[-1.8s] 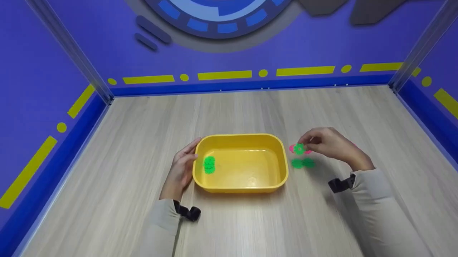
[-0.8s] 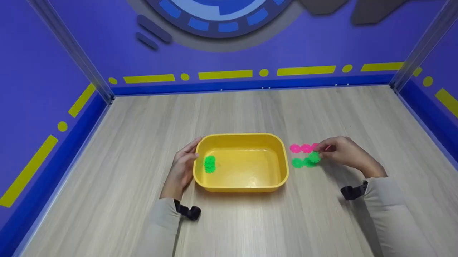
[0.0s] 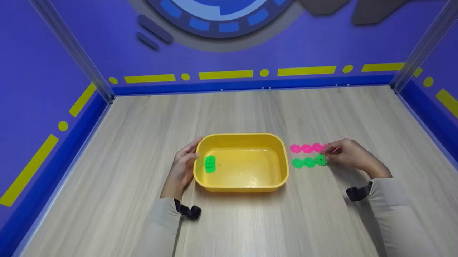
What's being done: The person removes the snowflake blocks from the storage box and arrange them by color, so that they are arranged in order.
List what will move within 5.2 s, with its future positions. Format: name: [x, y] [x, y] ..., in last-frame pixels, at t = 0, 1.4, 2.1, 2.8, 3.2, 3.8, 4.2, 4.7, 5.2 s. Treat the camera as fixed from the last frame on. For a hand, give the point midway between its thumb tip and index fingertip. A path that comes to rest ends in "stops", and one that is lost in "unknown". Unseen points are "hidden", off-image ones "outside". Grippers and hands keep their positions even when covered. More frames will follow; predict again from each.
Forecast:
right hand: [327, 160] [327, 161] [326, 158] [315, 148] [304, 144] [285, 141] [272, 141] [253, 144] [235, 148]

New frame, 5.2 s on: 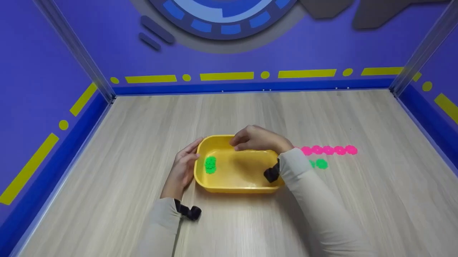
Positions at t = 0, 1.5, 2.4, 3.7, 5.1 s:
green snowflake block: [210, 161] [210, 161] [212, 166] [226, 166] [245, 151]
right hand: [235, 149] [214, 161] [216, 167] [230, 164] [247, 149]

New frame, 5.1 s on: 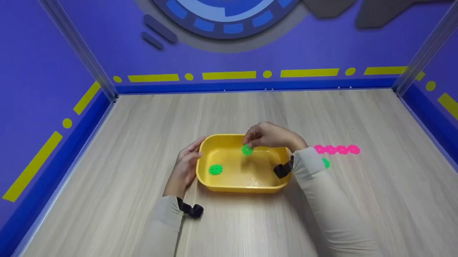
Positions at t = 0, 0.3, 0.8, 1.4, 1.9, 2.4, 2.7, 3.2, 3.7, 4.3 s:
green snowflake block: [247, 150] [253, 147] [268, 143] [285, 144] [295, 145] [307, 147] [315, 149] [325, 156] [332, 160] [335, 161]
right hand: [249, 148] [256, 145] [271, 141] [287, 142] [298, 144] [311, 145] [319, 149] [330, 154] [337, 158] [339, 160]

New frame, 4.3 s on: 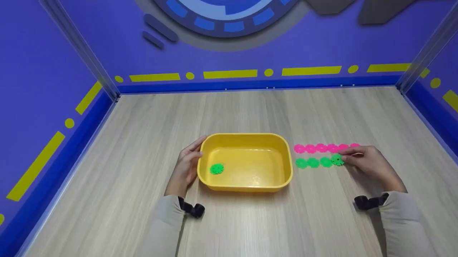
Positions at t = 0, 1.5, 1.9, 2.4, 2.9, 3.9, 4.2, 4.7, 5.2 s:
right hand: [342, 159] [342, 159] [342, 159] [342, 160] [342, 159] [318, 140] [298, 137] [264, 141] [239, 148]

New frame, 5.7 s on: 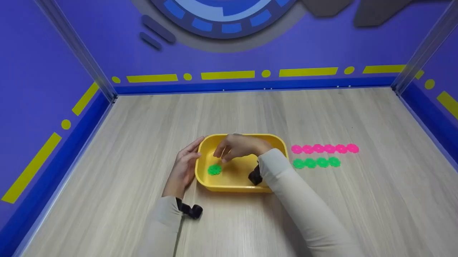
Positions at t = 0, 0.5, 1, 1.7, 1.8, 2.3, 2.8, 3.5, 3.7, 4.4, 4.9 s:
green snowflake block: [215, 169] [215, 169] [214, 170] [221, 171] [223, 171] [231, 169] [240, 162] [265, 150] [273, 148] [295, 148] [312, 150]
right hand: [222, 162] [220, 167] [217, 171] [224, 174] [225, 173] [234, 168] [244, 161] [268, 149] [276, 148] [300, 147] [316, 150]

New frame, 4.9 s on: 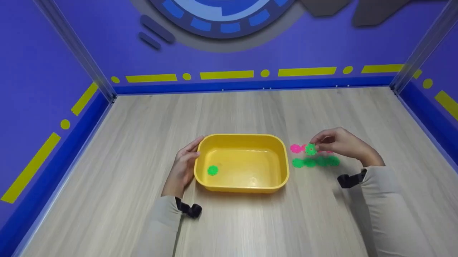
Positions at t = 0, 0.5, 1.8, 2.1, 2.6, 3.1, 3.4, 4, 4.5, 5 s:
green snowflake block: [311, 149] [329, 153] [346, 160] stops
right hand: [315, 149] [332, 152] [350, 160] [349, 161] [348, 160] [340, 153] [332, 148] [306, 142] [281, 141] [256, 145]

